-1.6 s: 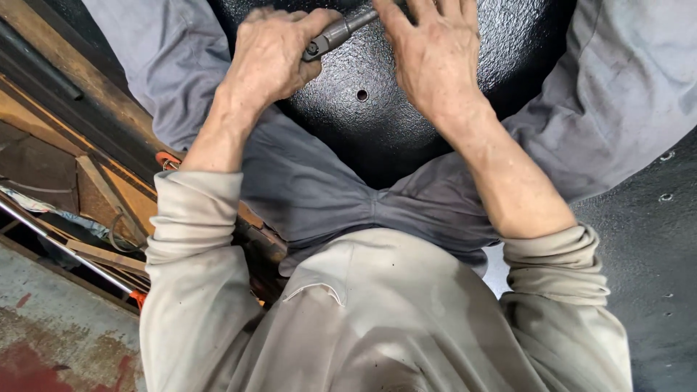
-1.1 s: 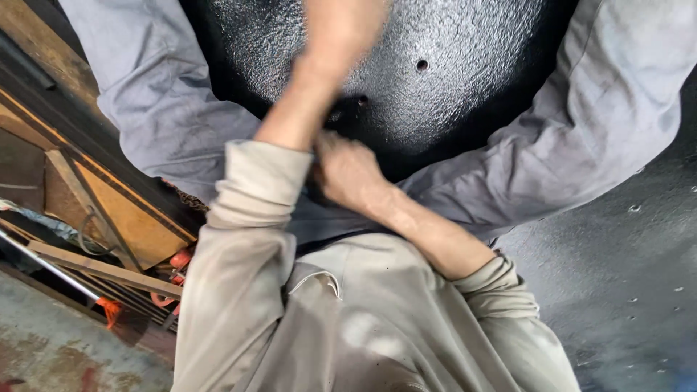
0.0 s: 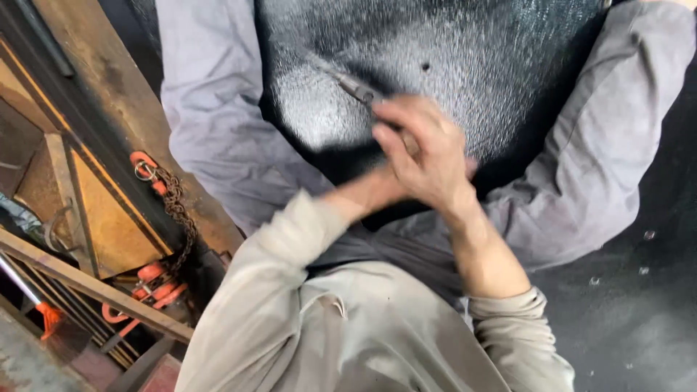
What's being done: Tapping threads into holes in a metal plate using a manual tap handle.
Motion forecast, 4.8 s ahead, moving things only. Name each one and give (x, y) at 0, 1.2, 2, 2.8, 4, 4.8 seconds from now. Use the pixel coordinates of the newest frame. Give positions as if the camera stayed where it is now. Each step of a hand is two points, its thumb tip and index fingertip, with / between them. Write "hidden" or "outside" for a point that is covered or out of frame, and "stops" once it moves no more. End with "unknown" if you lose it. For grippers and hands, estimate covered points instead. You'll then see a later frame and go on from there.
steel tap wrench with tap: (366, 96) (369, 102) (370, 98) (371, 96) (381, 95) (377, 102)
left hand: (451, 157)/(452, 123) (331, 176)/(339, 149) (372, 194)/(381, 184) (319, 131)/(314, 128) (410, 162)/(396, 176) (302, 63)/(298, 45)
right hand: (378, 133)/(379, 113) (373, 80)/(375, 44) (369, 108)/(369, 70) (383, 91)/(409, 73) (352, 20)/outside (437, 109)/(452, 124)

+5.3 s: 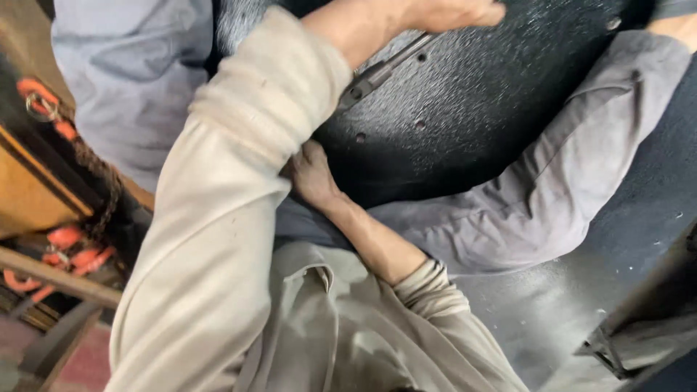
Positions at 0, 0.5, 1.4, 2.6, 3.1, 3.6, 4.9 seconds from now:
steel tap wrench with tap: (357, 93) (345, 96) (355, 95) (349, 100) (353, 72) (343, 102) (351, 88)
left hand: (457, 8)/(448, 14) (245, 56)/(222, 72) (314, 219)/(326, 196) (174, 116)/(182, 102) (265, 123)/(260, 106) (331, 165)/(331, 145) (333, 161)/(334, 135)
right hand: (291, 149)/(284, 153) (412, 121)/(412, 124) (342, 185)/(349, 180) (323, 157)/(357, 149) (329, 146)/(325, 130) (353, 118)/(351, 75) (339, 116)/(324, 101)

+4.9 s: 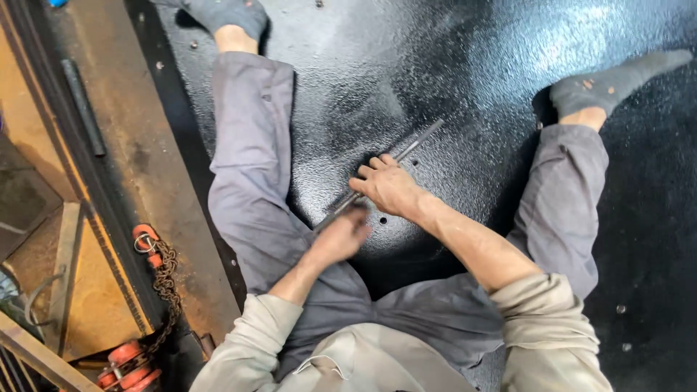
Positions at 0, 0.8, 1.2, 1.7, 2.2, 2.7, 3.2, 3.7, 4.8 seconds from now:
steel tap wrench with tap: (378, 174) (378, 167) (379, 191) (459, 204) (441, 205) (438, 208) (448, 203) (446, 203) (430, 209)
left hand: (370, 231)/(369, 214) (380, 224)/(373, 199) (389, 274)/(391, 259) (385, 241)/(381, 230) (384, 224)/(381, 221) (388, 220)/(384, 219) (444, 266)/(445, 264) (404, 251)/(404, 247) (439, 201)/(424, 190)
right hand: (372, 194)/(361, 185) (367, 178)/(383, 168) (378, 195)/(371, 189) (450, 207)/(461, 199) (437, 213)/(439, 198) (435, 218)/(433, 197) (433, 198)/(449, 192) (442, 206)/(435, 197) (431, 226)/(444, 204)

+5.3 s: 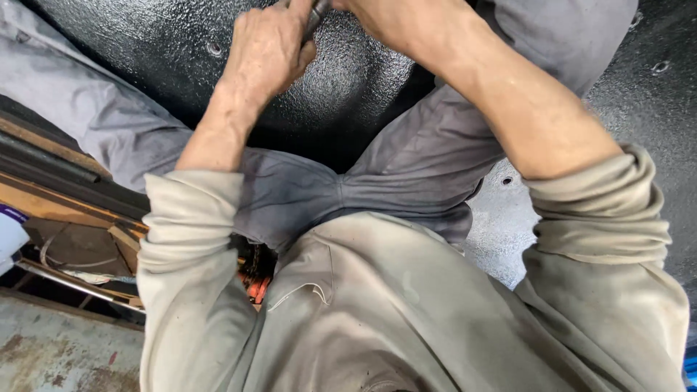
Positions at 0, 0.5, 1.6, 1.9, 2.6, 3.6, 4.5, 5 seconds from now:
steel tap wrench with tap: (307, 24) (293, 29) (297, 31) (304, 26) (310, 44) (298, 43) (286, 40) (291, 47)
left hand: (308, 41)/(303, 4) (279, 43)/(269, 28) (309, 42)/(279, 9) (315, 52)/(285, 14) (262, 38)/outside (309, 48)/(318, 23) (300, 36)/(255, 10) (297, 59)/(300, 6)

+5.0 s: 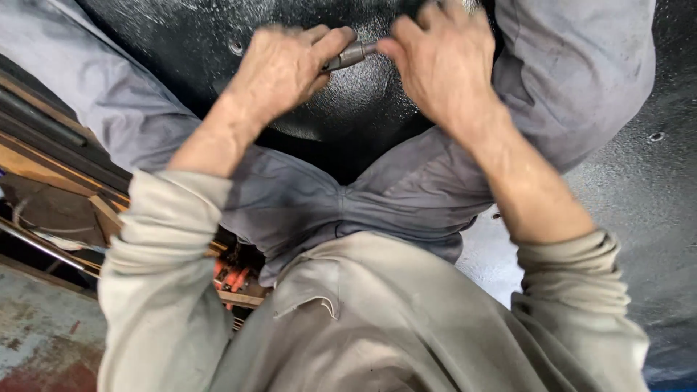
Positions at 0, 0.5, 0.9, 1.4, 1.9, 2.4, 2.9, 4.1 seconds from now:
steel tap wrench with tap: (327, 62) (334, 65) (340, 67) (342, 71) (344, 74) (339, 57) hidden (344, 66)
right hand: (378, 42)/(406, 38) (328, 135)/(336, 136) (324, 153)/(309, 125) (321, 166)/(323, 135) (363, 52)/(396, 35) (354, 128)/(342, 111) (318, 184)/(331, 149) (324, 186)/(320, 159)

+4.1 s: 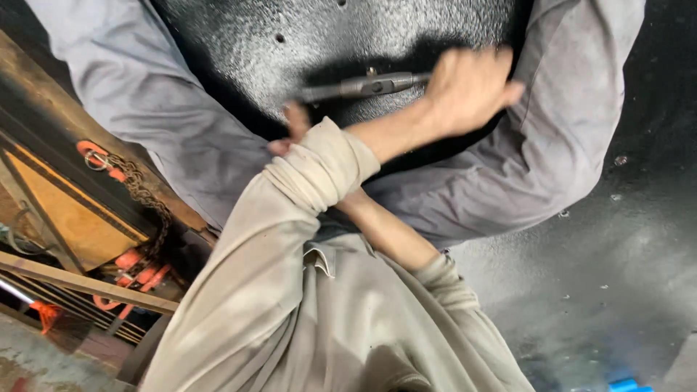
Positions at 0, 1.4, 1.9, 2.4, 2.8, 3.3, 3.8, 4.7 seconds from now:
steel tap wrench with tap: (377, 86) (389, 81) (386, 82) (388, 81) (391, 81) (369, 59) (390, 85) (389, 87)
left hand: (513, 95)/(488, 72) (380, 145)/(363, 131) (364, 98)/(376, 69) (385, 213)/(388, 185) (335, 99)/(333, 70) (327, 87)/(326, 69) (364, 91)/(361, 49) (392, 187)/(389, 155)
right hand: (320, 190)/(321, 163) outside (333, 189)/(348, 186) unknown

